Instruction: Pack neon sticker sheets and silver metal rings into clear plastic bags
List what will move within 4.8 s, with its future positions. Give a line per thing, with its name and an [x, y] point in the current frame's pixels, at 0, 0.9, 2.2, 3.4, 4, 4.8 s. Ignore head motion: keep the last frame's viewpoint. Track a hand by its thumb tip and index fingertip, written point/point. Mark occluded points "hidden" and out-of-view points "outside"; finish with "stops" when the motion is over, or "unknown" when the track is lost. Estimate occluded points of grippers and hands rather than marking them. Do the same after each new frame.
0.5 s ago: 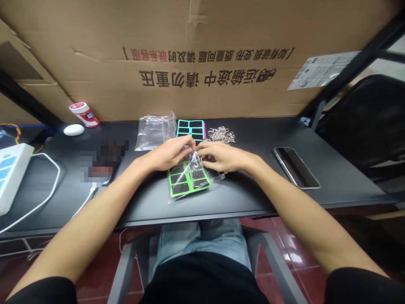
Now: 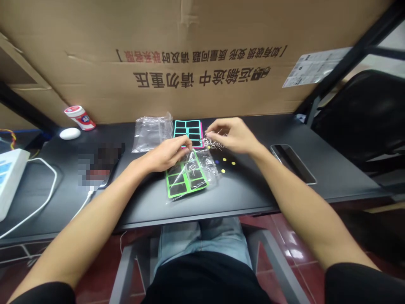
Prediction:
neon green sticker sheet with black labels: [186, 177] [187, 178] [183, 178] [188, 135] [182, 121] [197, 124]
clear plastic bag: [191, 175] [191, 176] [188, 176] [192, 132] [186, 119] [167, 127]
left hand: [188, 150]/[189, 153] [189, 151]/[189, 153] [189, 154]/[191, 154] [181, 128]/[167, 108] [180, 126]/[178, 121] unknown
right hand: [208, 138]/[208, 138] [194, 172]/[199, 170] [208, 144]/[201, 147] [207, 137]/[205, 132] [204, 131]/[207, 132] [207, 131]/[212, 126]

